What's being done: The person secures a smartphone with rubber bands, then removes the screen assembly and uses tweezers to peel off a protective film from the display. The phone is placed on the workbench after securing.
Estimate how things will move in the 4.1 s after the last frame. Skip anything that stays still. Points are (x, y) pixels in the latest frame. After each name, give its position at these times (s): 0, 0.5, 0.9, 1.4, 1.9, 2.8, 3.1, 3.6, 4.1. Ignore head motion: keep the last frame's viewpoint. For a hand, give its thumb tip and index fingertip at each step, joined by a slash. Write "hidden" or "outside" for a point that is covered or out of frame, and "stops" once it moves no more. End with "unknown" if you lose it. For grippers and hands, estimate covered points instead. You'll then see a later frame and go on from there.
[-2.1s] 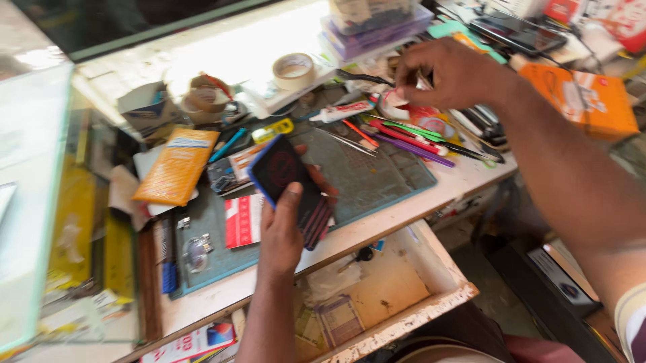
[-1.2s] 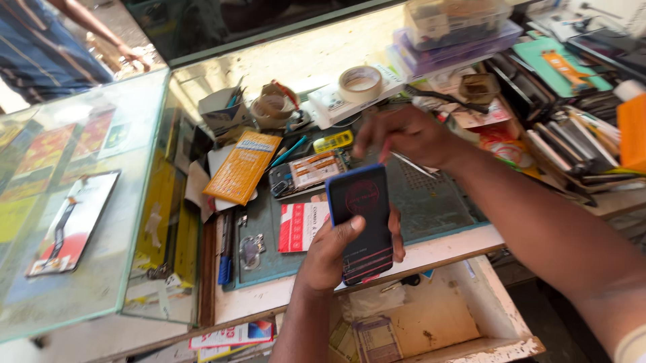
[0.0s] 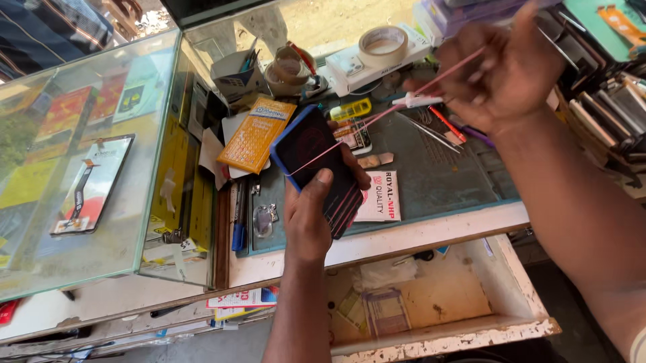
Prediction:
blue smartphone: (318, 169) (332, 179) (361, 178) (346, 180) (350, 194) (354, 203) (349, 200) (333, 191) (344, 183)
pink rubber band: (389, 111) (377, 156) (372, 164) (354, 159) (351, 164) (355, 174) (357, 171) (378, 138) (353, 189)
left hand: (322, 181)/(325, 142) (363, 200)/(339, 145) (363, 202)/(351, 159) (358, 189)/(353, 159) (304, 174)/(373, 163) (315, 188)/(382, 176) (311, 181)/(369, 177) (299, 199)/(346, 159) (324, 177)/(356, 163)
right hand: (518, 43)/(466, 95) (515, 42)/(381, 66) (434, 201)/(382, 166) (381, 164)/(376, 155) (380, 159)/(380, 152) (390, 175)/(390, 161) (398, 171)/(401, 161) (514, 72)/(497, 108) (446, 262)/(472, 234)

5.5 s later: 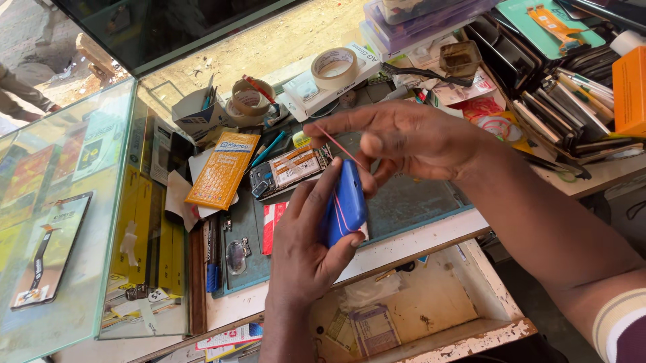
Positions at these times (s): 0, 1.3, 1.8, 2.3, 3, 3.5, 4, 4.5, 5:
blue smartphone: (345, 204) (318, 226) (319, 230) (312, 230) (312, 225) (312, 231) (313, 239) (299, 175) (304, 179)
pink rubber band: (338, 146) (315, 192) (313, 193) (305, 191) (308, 187) (310, 190) (330, 204) (336, 159) (341, 167)
left hand: (364, 234)/(328, 163) (274, 207)/(341, 182) (266, 210)/(344, 187) (260, 205)/(334, 192) (259, 199)/(333, 190) (242, 205)/(329, 190) (235, 203)/(331, 196) (225, 201)/(256, 162) (299, 210)/(246, 155)
right hand: (365, 145)/(315, 138) (347, 171)/(352, 149) (350, 171)/(351, 157) (342, 177)/(321, 156) (340, 186)/(318, 157) (344, 207)/(302, 152) (344, 210)/(298, 194) (334, 196)/(313, 134) (346, 211)/(322, 147)

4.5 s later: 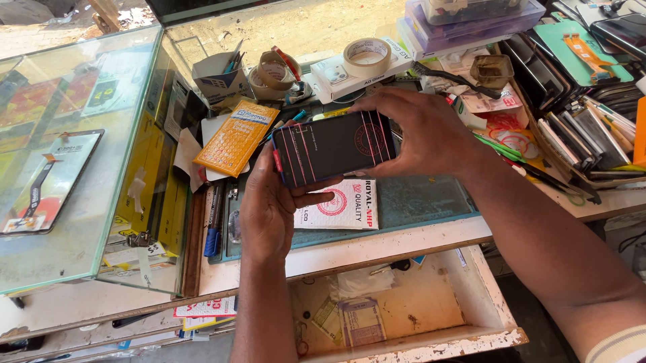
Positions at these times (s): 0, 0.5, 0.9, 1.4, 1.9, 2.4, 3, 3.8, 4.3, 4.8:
blue smartphone: (334, 147) (339, 151) (341, 152) (338, 147) (341, 148) (339, 153) (332, 150) (335, 155) (345, 160) (350, 145)
pink rubber band: (374, 137) (379, 146) (380, 150) (381, 147) (383, 149) (380, 153) (377, 154) (374, 156) (370, 140) (361, 126)
left hand: (260, 158)/(290, 127) (335, 179)/(285, 117) (336, 180)/(291, 122) (302, 159)/(306, 140) (302, 162)/(305, 142) (327, 168)/(295, 129) (425, 212)/(385, 134) (377, 199)/(351, 127) (351, 194)/(291, 120) (336, 178)/(328, 142)
right hand: (362, 176)/(355, 108) (373, 192)/(358, 125) (363, 193)/(343, 120) (357, 176)/(343, 107) (354, 172)/(344, 108) (355, 178)/(339, 113) (349, 177)/(340, 118) (361, 183)/(341, 118) (363, 185)/(342, 113) (370, 136)/(359, 87)

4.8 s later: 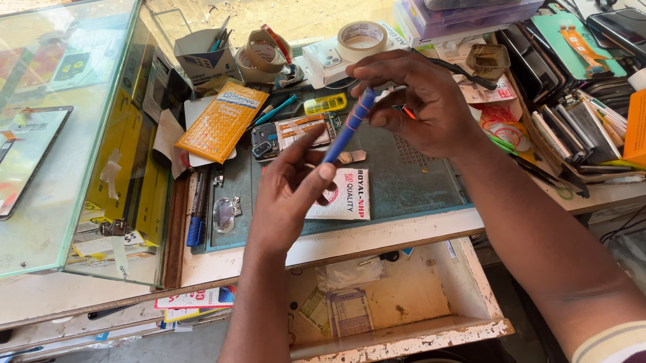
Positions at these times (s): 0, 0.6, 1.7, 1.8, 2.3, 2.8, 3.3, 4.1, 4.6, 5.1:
blue smartphone: (346, 133) (333, 153) (353, 155) (350, 151) (329, 143) (330, 144) (345, 157) (362, 171) (412, 200) (377, 183)
pink rubber band: (358, 113) (341, 111) (366, 133) (363, 129) (340, 122) (343, 123) (366, 140) (384, 155) (424, 196) (364, 192)
green rubber band: hidden hidden hidden hidden hidden hidden hidden (589, 193) (406, 177) (429, 147)
left hand: (331, 168)/(322, 130) (300, 156)/(355, 151) (368, 185)/(327, 136) (360, 180)/(325, 140) (347, 167)/(310, 135) (345, 171)/(313, 136) (348, 189)/(323, 141) (360, 205)/(346, 160) (407, 252)/(418, 173) (379, 242)/(393, 173)
right hand: (368, 124)/(359, 70) (369, 111)/(359, 81) (398, 166)/(360, 81) (408, 137)/(386, 64) (504, 72)/(505, 64) (528, 135)/(526, 125) (555, 186)/(555, 175) (594, 203)/(602, 205) (445, 187)/(451, 175) (439, 154)/(430, 150)

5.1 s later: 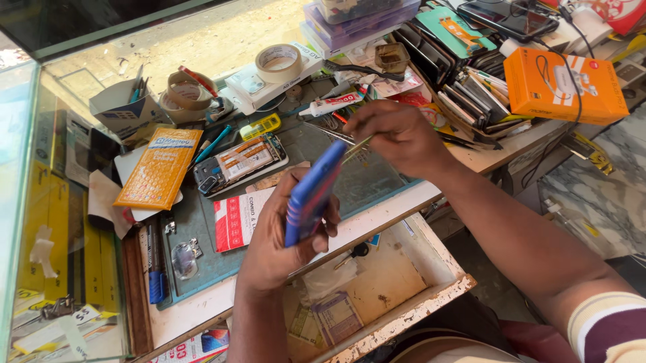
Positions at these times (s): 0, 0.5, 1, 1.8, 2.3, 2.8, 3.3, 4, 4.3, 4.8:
blue smartphone: (315, 194) (334, 187) (321, 180) (315, 174) (305, 172) (319, 182) (315, 192) (373, 230) (373, 217) (353, 192)
pink rubber band: (306, 205) (345, 164) (328, 156) (327, 150) (316, 146) (324, 174) (317, 184) (401, 226) (401, 210) (370, 172)
green rubber band: (354, 149) (360, 180) (344, 209) (326, 204) (319, 197) (350, 192) (358, 194) (367, 195) (369, 193) (341, 203)
left hand: (330, 246)/(327, 181) (340, 218)/(307, 181) (329, 215)/(308, 170) (326, 207)/(280, 169) (318, 201)/(272, 168) (325, 224)/(313, 175) (330, 240)/(335, 186) (359, 272)/(359, 197) (363, 253)/(350, 189) (357, 227)/(320, 175)
right hand: (364, 153)/(356, 152) (396, 205)/(372, 153) (382, 245)/(383, 241) (356, 233)/(379, 238) (368, 220)/(348, 218) (389, 190)/(399, 197) (395, 187)/(410, 186) (505, 174)/(383, 164) (440, 208)/(405, 192) (374, 234)/(372, 222)

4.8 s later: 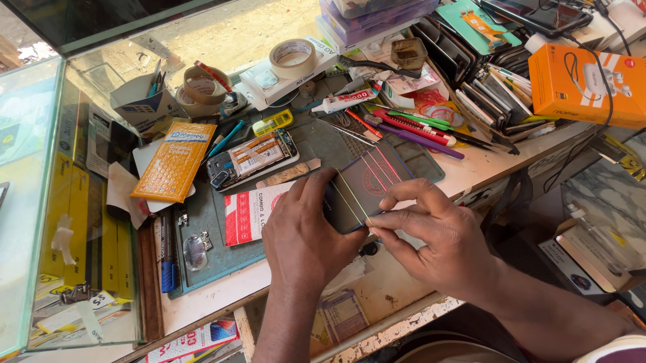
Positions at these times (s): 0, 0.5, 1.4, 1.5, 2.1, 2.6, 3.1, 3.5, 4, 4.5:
blue smartphone: (363, 189) (359, 190) (368, 200) (368, 202) (370, 211) (369, 206) (368, 208) (371, 210) stops
pink rubber band: (381, 168) (378, 171) (414, 204) (414, 207) (416, 212) (409, 207) (410, 208) (414, 208) stops
green rubber band: (350, 199) (348, 197) (371, 198) (372, 201) (380, 210) (377, 205) (375, 206) (377, 208) (381, 211) (381, 213)
left hand: (365, 224)/(331, 170) (357, 227)/(325, 168) (354, 224)/(341, 162) (354, 229)/(347, 166) (364, 242)/(356, 182) (364, 239)/(352, 175) (365, 240)/(350, 178) (366, 243)/(351, 181) (369, 247)/(356, 183) (370, 252)/(373, 179)
right hand: (382, 232)/(381, 219) (383, 222)/(386, 177) (393, 222)/(395, 170) (393, 226)/(394, 171) (391, 238)/(384, 177) (378, 235)/(378, 172) (377, 240)/(374, 172) (384, 244)/(380, 174) (390, 245)/(391, 178) (388, 248)/(388, 176)

